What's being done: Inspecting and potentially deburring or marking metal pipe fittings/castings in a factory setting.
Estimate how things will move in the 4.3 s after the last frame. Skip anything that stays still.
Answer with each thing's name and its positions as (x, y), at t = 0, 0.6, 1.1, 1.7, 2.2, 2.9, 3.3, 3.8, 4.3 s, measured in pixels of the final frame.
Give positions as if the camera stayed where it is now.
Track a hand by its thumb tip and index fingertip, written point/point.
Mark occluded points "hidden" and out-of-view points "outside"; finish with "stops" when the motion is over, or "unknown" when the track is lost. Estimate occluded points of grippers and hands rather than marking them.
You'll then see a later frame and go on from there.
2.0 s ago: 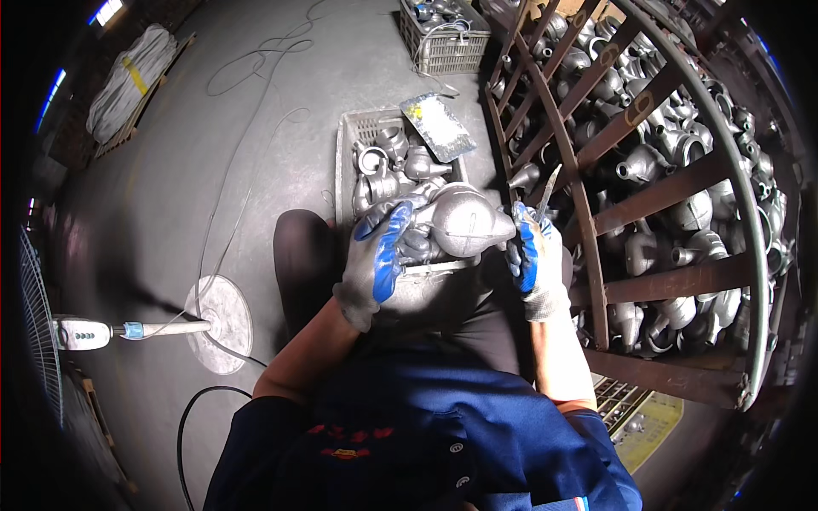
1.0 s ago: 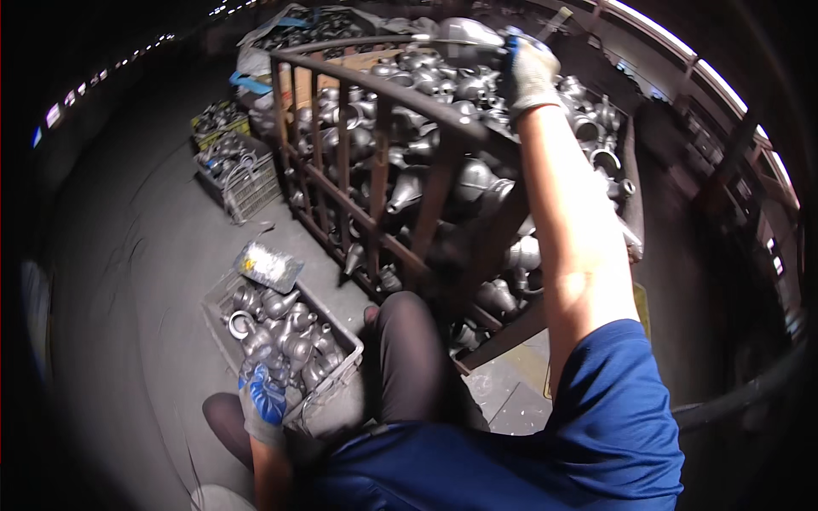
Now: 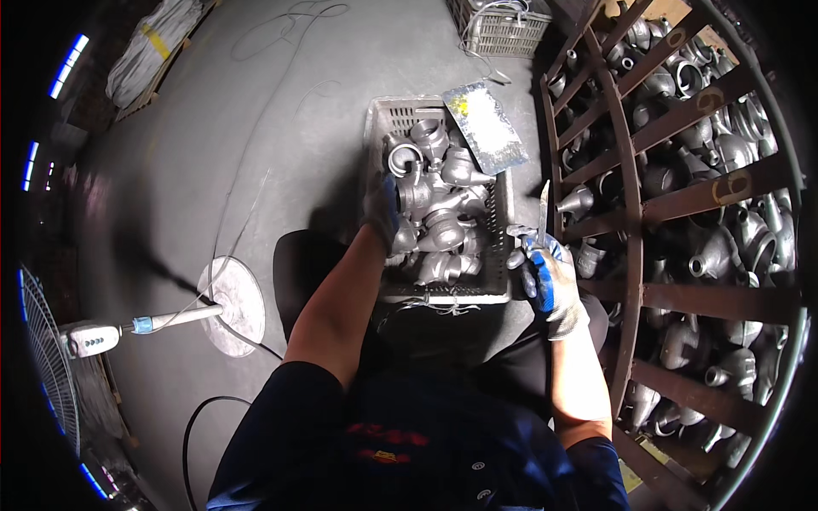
silver metal valve casting: (413, 197) (461, 200) (462, 245) (462, 259) (460, 269) (453, 271) (452, 277) (453, 280) (445, 289)
narrow metal putty knife: (543, 213) (552, 213) (530, 278) (494, 319) (490, 330) (488, 326) (488, 331) (488, 336) (520, 331)
left hand: (391, 172)/(397, 174) (440, 190)/(462, 187) (397, 293)/(448, 237) (416, 307)/(443, 284) (425, 341)/(452, 313) (436, 335)/(452, 291) (432, 346)/(445, 309) (427, 343)/(444, 285) (424, 313)/(440, 270)
right hand: (533, 241)/(516, 233) (535, 240)/(522, 229) (531, 326)/(532, 291) (497, 367)/(511, 336) (495, 369)/(502, 338) (497, 372)/(504, 339) (495, 376)/(499, 334) (494, 379)/(497, 333) (521, 381)/(521, 331)

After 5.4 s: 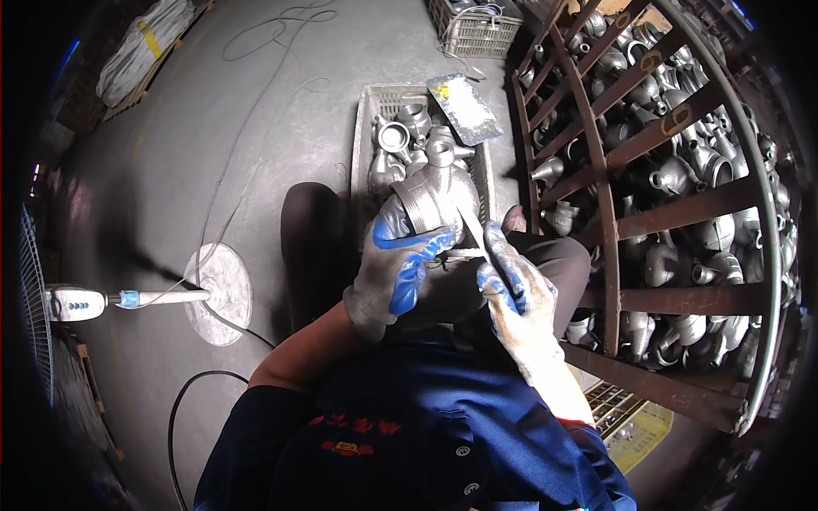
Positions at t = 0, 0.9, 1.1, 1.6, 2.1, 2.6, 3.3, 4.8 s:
silver metal valve casting: (437, 199) (449, 208) (446, 208) (444, 206) (447, 206) (462, 215) (467, 221) (458, 221)
narrow metal putty knife: (478, 234) (498, 240) (491, 229) (484, 240) (495, 244) (530, 197) (517, 190) (497, 260)
left hand: (450, 233)/(446, 183) (444, 244)/(449, 195) (447, 244)/(453, 194) (444, 235)/(455, 192) (444, 237)/(455, 193) (457, 247)/(465, 201) (463, 256)/(469, 216) (449, 268)/(462, 246)
right hand: (486, 275)/(493, 242) (535, 255)/(512, 249) (532, 269)/(516, 234) (522, 293)/(507, 252) (527, 289)/(511, 246) (499, 246)/(523, 192) (497, 226)/(503, 196) (534, 298)/(519, 255)

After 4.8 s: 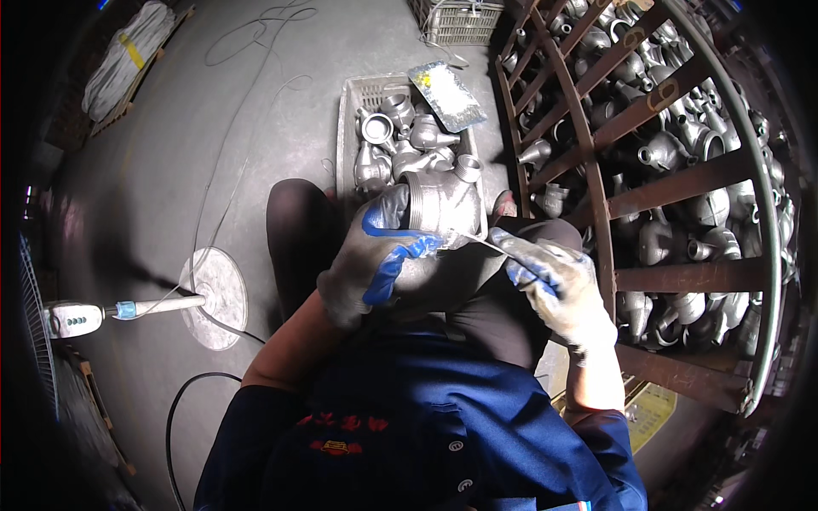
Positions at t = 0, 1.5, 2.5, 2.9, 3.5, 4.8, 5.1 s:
silver metal valve casting: (444, 206) (453, 207) (439, 202) (442, 200) (450, 201) (472, 223) (472, 223)
narrow metal putty knife: (486, 244) (543, 210) (506, 220) (532, 216) (534, 211) (541, 190) (559, 161)
left hand: (436, 255)/(449, 231) (434, 243)/(450, 208) (444, 241)/(449, 197) (439, 236)/(447, 191) (443, 234)/(458, 192) (461, 246)/(479, 220) (448, 233)/(464, 210)
right hand: (526, 282)/(508, 239) (501, 239)/(518, 197) (488, 244)/(486, 202) (507, 245)/(495, 209) (512, 236)/(508, 192) (492, 218)/(498, 178) (528, 196)/(520, 165)

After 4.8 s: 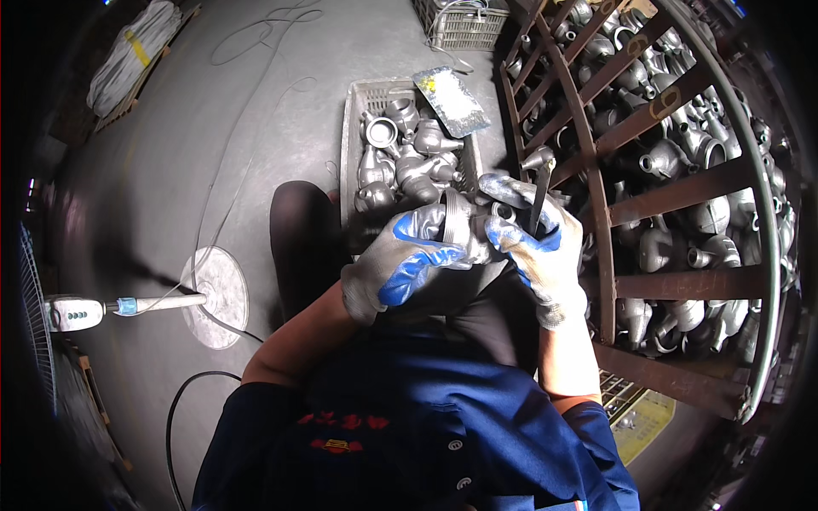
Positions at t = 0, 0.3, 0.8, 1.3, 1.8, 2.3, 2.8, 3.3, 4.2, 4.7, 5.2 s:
silver metal valve casting: (470, 229) (471, 228) (473, 226) (479, 210) (478, 204) (463, 212) (454, 212) (460, 222) (458, 222) (442, 215) (439, 214)
narrow metal putty knife: (539, 195) (558, 167) (538, 166) (572, 168) (555, 172) (539, 181) (547, 181) (546, 181) (534, 196) (486, 238) (479, 248)
left hand: (460, 251)/(478, 225) (448, 238)/(463, 215) (461, 251)/(469, 216) (418, 220)/(437, 202) (420, 208)/(438, 194) (395, 193)/(413, 187) (384, 189)/(404, 193) (393, 198)/(413, 201) (478, 264)/(453, 171) (459, 251)/(432, 163) (457, 252)/(430, 163)
right hand: (491, 224)/(497, 184) (526, 201)/(519, 171) (499, 206)/(500, 180) (539, 184)/(532, 172) (528, 189)/(516, 186) (520, 196)/(511, 209) (509, 205)/(501, 189) (511, 206)/(507, 195) (516, 237)/(528, 197) (503, 282)/(504, 247) (499, 293)/(496, 268)

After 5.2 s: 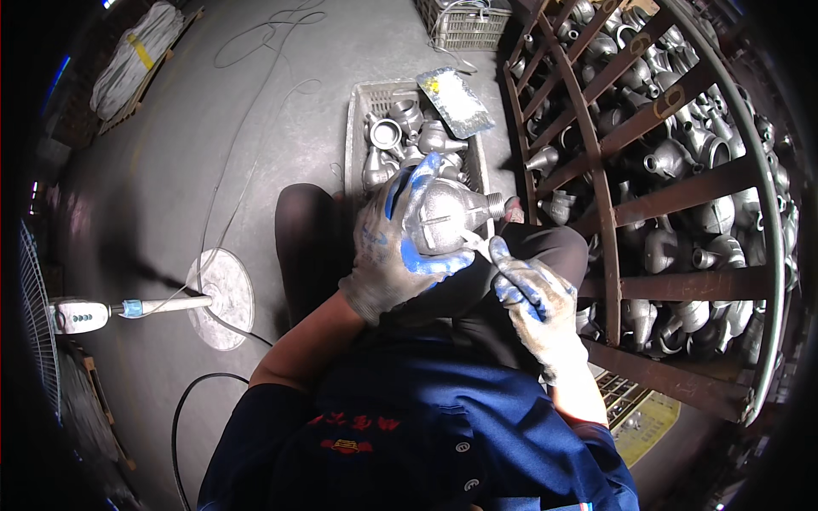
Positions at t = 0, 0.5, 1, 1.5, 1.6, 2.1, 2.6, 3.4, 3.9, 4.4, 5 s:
silver metal valve casting: (444, 217) (447, 218) (447, 217) (449, 218) (449, 218) (456, 227) (458, 228) (480, 243) (485, 238) (476, 218) (478, 218)
narrow metal putty knife: (484, 250) (489, 243) (484, 250) (485, 245) (485, 247) (470, 253) (476, 268) (573, 205) (587, 200) (552, 196) (525, 210)
left hand: (462, 254)/(434, 166) (461, 252)/(433, 168) (463, 251)/(439, 169) (461, 252)/(442, 171) (463, 257)/(444, 171) (475, 266)/(456, 174) (475, 268)/(456, 176) (493, 281)/(509, 213) (484, 291)/(495, 266) (428, 208)/(433, 183) (411, 193)/(425, 181)
right hand: (504, 296)/(501, 270) (506, 289)/(505, 264) (508, 294)/(502, 267) (511, 296)/(506, 267) (511, 296)/(506, 270) (470, 291)/(487, 222) (470, 305)/(476, 251) (518, 227)/(528, 193) (535, 217)/(537, 193) (530, 214)/(518, 203) (519, 220)/(499, 237)

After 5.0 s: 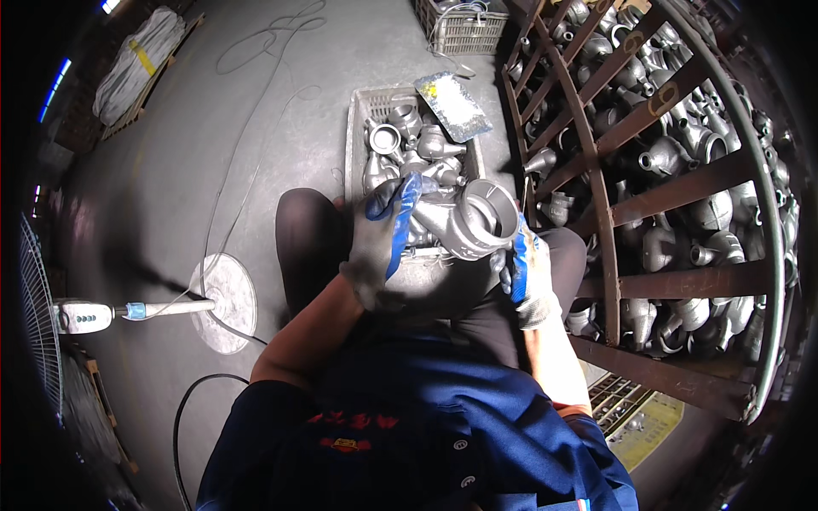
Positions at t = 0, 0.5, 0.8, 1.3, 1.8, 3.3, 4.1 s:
silver metal valve casting: (476, 220) (497, 221) (541, 159) hidden hidden hidden hidden
silver metal valve casting: hidden hidden hidden hidden (443, 165) (441, 203) (463, 179)
narrow metal putty knife: (523, 211) (510, 221) (504, 227) (505, 208) (533, 209) (510, 187) (531, 188)
left hand: (409, 196)/(423, 183) (464, 212)/(463, 188) (487, 100)/(491, 83) unknown
right hand: (517, 221)/(497, 238) (520, 227)/(506, 236) (512, 228)/(487, 231) (495, 226)/(477, 226) (522, 225)/(502, 218) (502, 217)/(499, 217) (525, 210)/(506, 215)

